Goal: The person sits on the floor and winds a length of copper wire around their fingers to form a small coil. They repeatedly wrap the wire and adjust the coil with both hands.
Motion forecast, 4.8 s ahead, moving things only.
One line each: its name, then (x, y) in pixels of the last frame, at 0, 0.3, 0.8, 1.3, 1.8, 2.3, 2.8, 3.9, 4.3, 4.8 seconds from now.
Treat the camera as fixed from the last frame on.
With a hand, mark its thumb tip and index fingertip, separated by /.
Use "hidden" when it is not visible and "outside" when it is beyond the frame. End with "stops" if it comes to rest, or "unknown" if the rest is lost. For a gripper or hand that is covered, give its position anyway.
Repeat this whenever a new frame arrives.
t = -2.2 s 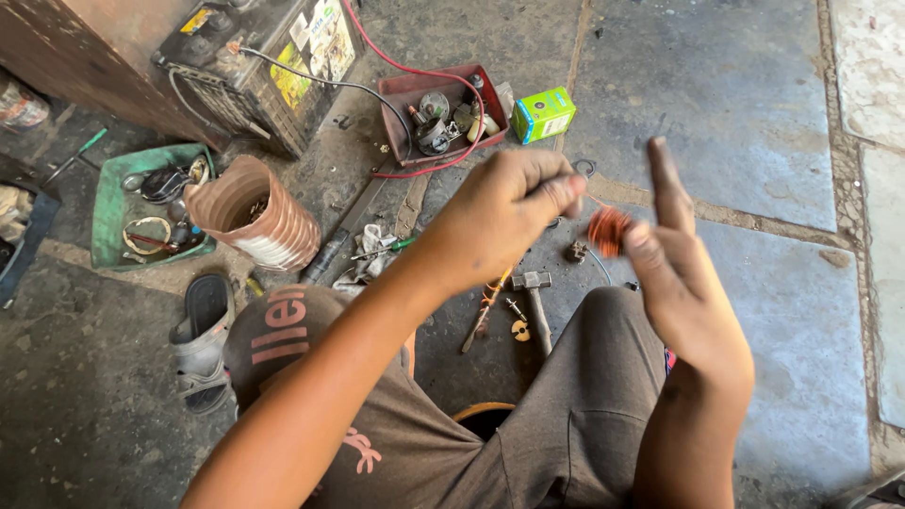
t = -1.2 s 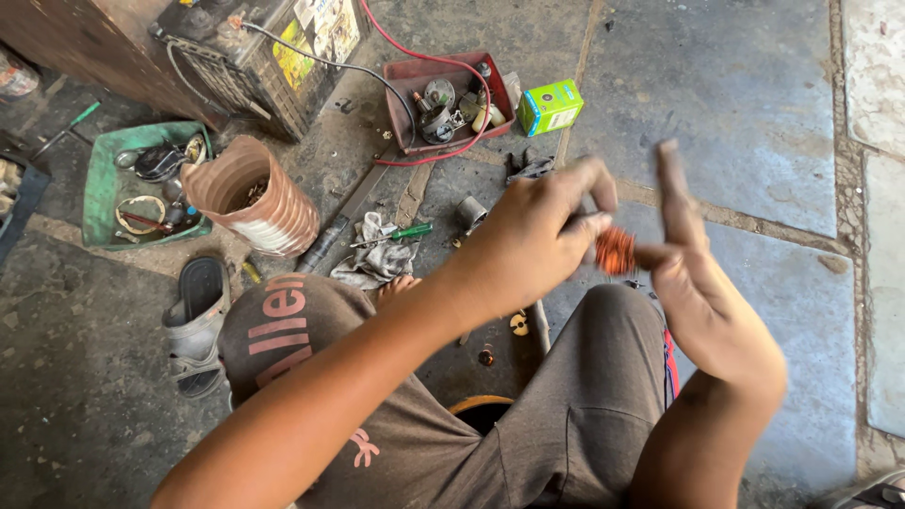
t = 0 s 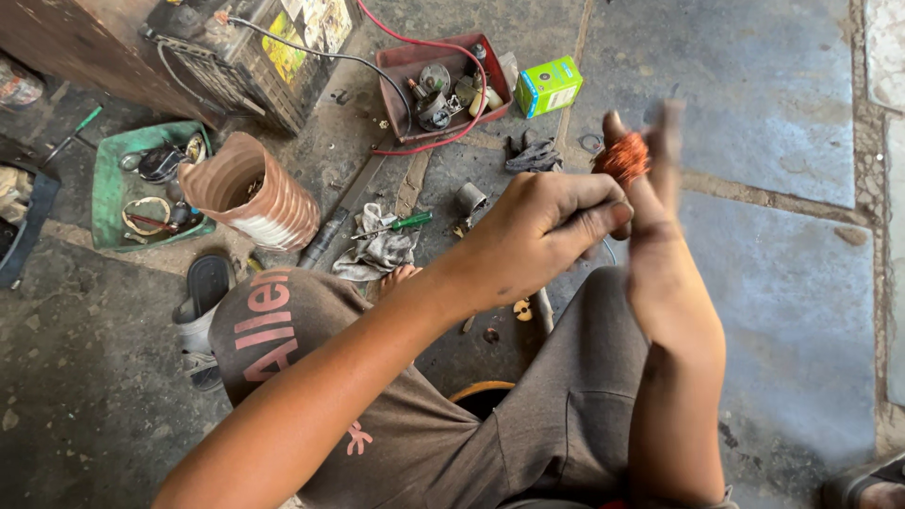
copper wire coil: (624, 158) (679, 250) (657, 194) (742, 201) (643, 183) (632, 180) (659, 251) (577, 269) (674, 240) (586, 172)
left hand: (625, 220)/(610, 233) (626, 237)/(621, 257) (585, 147)/(588, 185) (567, 201)/(558, 227) (605, 181)/(613, 198) (623, 210)/(622, 212) (622, 220)/(619, 250) (559, 256)/(548, 239) (600, 253)/(597, 278) (574, 194)/(556, 214)
right hand: (692, 217)/(610, 133) (877, 246)/(676, 207) (656, 219)/(631, 189) (756, 236)/(708, 209) (636, 211)/(622, 202) (631, 208)/(604, 189) (680, 261)/(614, 236) (603, 251)/(568, 253) (808, 204)/(613, 249) (597, 197)/(577, 186)

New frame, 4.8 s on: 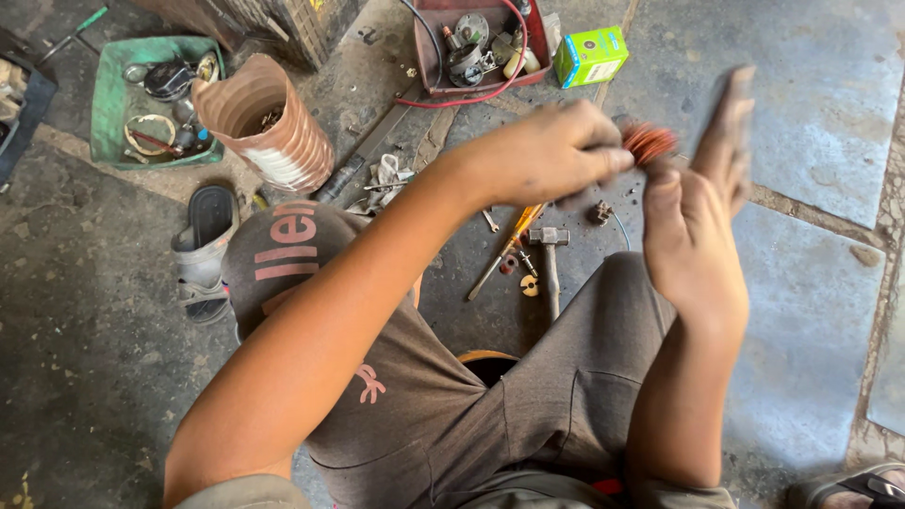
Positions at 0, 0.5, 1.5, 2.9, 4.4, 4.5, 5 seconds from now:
copper wire coil: (648, 144) (623, 219) (736, 128) hidden (673, 138) (682, 152) (746, 170)
left hand: (628, 167)/(602, 186) (640, 182)/(598, 209) (683, 174)/(661, 208) (653, 165)/(595, 195) (648, 144)/(625, 124) (653, 150)/(634, 143) (621, 161)/(612, 161)
right hand: (667, 170)/(630, 159) (681, 229)/(598, 228) outside/(731, 118) (659, 189)/(685, 116) (793, 164)/(640, 160) (845, 162)/(662, 164) outside/(716, 182)

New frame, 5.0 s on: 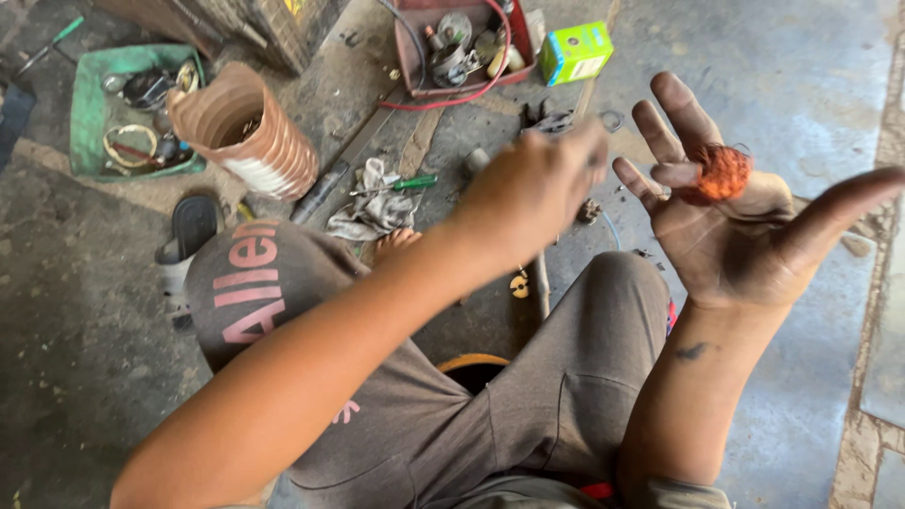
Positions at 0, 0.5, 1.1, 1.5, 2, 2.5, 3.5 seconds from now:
copper wire coil: (723, 174) (659, 156) (818, 254) (750, 255) (662, 232) (807, 258) (841, 187)
left hand: (598, 166)/(590, 165) (652, 195)/(659, 213) (659, 222)/(649, 243) (660, 252)/(654, 256) (656, 179)/(626, 187) (707, 296)/(686, 326) (649, 361)/(634, 343)
right hand: outside/(690, 189) (734, 149)/(641, 137) outside/(729, 257) outside/(680, 263) (775, 274)/(640, 233) outside/(734, 223) outside/(810, 109)

